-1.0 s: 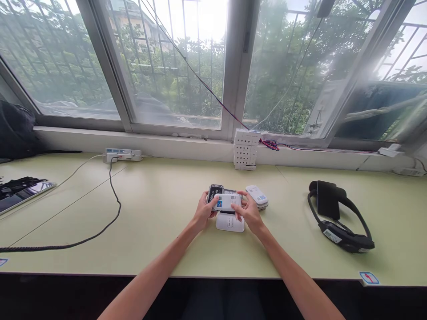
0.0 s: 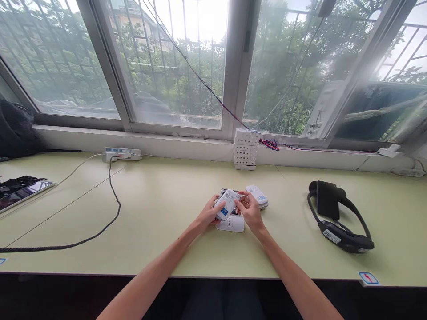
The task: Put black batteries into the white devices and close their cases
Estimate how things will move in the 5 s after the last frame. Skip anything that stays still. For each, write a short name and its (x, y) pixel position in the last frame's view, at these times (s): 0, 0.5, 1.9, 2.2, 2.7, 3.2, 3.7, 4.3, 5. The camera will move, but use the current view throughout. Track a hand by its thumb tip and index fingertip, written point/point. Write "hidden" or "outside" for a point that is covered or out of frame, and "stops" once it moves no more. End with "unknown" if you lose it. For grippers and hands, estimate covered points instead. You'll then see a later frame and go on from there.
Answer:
right hand: (235, 200)/(238, 194) (235, 201)/(237, 195) (228, 206)/(233, 214) (228, 207)/(233, 214) (230, 204)/(236, 212) stops

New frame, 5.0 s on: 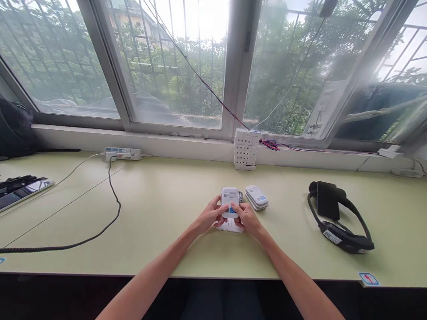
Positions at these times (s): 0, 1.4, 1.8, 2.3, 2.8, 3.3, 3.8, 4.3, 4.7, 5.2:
white back cover with blue label: (230, 201) (231, 212) (230, 214) (230, 216) (229, 218) (229, 221) (228, 223) stops
left hand: (230, 205)/(231, 201) (230, 205)/(232, 209) (228, 203)/(231, 209) (230, 205)/(232, 211) (230, 205)/(232, 211) (229, 204)/(231, 213) (230, 205)/(229, 214) stops

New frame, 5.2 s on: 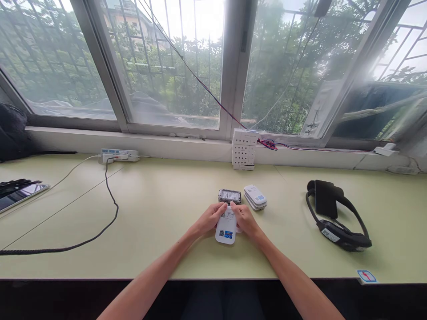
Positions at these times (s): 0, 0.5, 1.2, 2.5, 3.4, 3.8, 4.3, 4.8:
white back cover with blue label: (226, 226) (226, 221) (224, 202) (256, 189) (253, 188) (256, 191) stops
left hand: (229, 205)/(226, 215) (227, 202)/(226, 212) (218, 196)/(217, 202) (217, 194)/(221, 203) (216, 193)/(221, 204) (213, 192)/(219, 204) stops
right hand: (231, 202)/(237, 219) (232, 201)/(235, 215) (224, 212)/(227, 197) (252, 192)/(261, 188) (249, 195)/(249, 191) (240, 203)/(231, 197) (241, 205)/(232, 199) (243, 208)/(233, 200)

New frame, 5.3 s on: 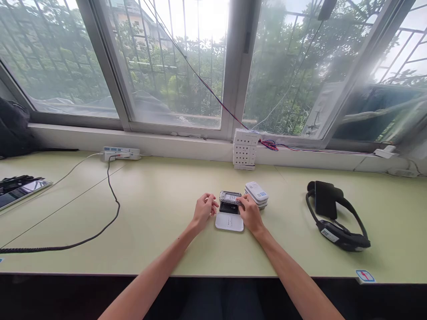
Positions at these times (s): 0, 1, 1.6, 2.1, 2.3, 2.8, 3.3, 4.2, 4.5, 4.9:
white device body: (230, 197) (225, 201) (217, 194) stops
left hand: (215, 195)/(215, 199) (220, 197)/(220, 195) (208, 192)/(208, 190) (208, 191)/(208, 189) (208, 192)/(208, 189) (208, 193)/(209, 190) (207, 193)/(208, 190) (205, 192)/(208, 190) stops
right hand: (242, 204)/(235, 200) (235, 207)/(229, 204) (234, 207)/(231, 201) (231, 211)/(228, 202) (230, 212)/(229, 202) (229, 214)/(229, 202) (229, 213)/(232, 206) (229, 214)/(235, 204) (230, 213)/(233, 203) (234, 204)/(235, 203)

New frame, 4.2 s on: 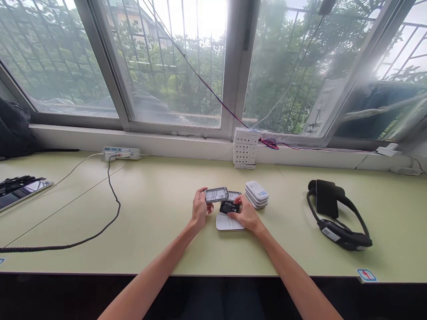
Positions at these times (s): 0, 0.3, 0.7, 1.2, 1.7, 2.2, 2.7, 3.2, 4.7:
white device body: (216, 195) (216, 194) (215, 193) (218, 194) (220, 198) (226, 203) (227, 203) (227, 203) (225, 198)
black battery: (230, 207) (229, 206) (231, 204) (233, 203) (232, 203) (231, 203) (230, 204) (230, 203) (226, 198)
left hand: (205, 191)/(208, 189) (205, 191)/(208, 189) (204, 190)/(207, 189) (207, 190)/(209, 190) (214, 191)/(216, 191) (221, 195)/(223, 193) (221, 196)/(223, 193) (223, 200)/(224, 193) (220, 195)/(219, 190)
right hand: (229, 214)/(235, 203) (230, 213)/(234, 203) (234, 204)/(236, 202) (237, 199)/(238, 199) (237, 199)/(239, 199) (236, 199)/(238, 200) (236, 199)/(238, 201) (236, 199)/(238, 201) (238, 196)/(238, 199)

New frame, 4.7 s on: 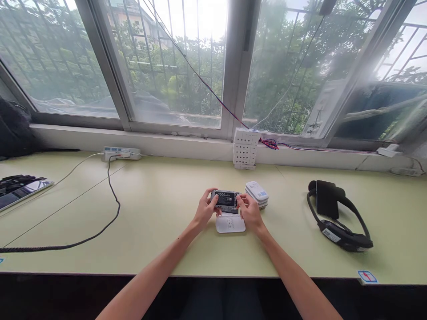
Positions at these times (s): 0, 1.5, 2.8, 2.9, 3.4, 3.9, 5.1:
white device body: (225, 198) (226, 201) (215, 198) (215, 198) (215, 197) (218, 197) (220, 200)
black battery: (226, 198) (227, 201) (215, 198) (215, 198) (216, 197) (220, 197) hidden
white back cover with blue label: (231, 224) (231, 224) (228, 221) (228, 221) (228, 218) (230, 211) (232, 208)
left hand: (220, 195)/(218, 191) (222, 196)/(220, 192) (206, 191)/(208, 192) (206, 191)/(208, 192) (208, 189)/(210, 192) (218, 194)/(214, 190) (224, 198)/(225, 194)
right hand: (238, 196)/(237, 200) (232, 202)/(235, 200) (223, 234)/(221, 218) (223, 230)/(222, 219) (223, 219)/(226, 217) (228, 211)/(227, 212) (232, 203)/(233, 206)

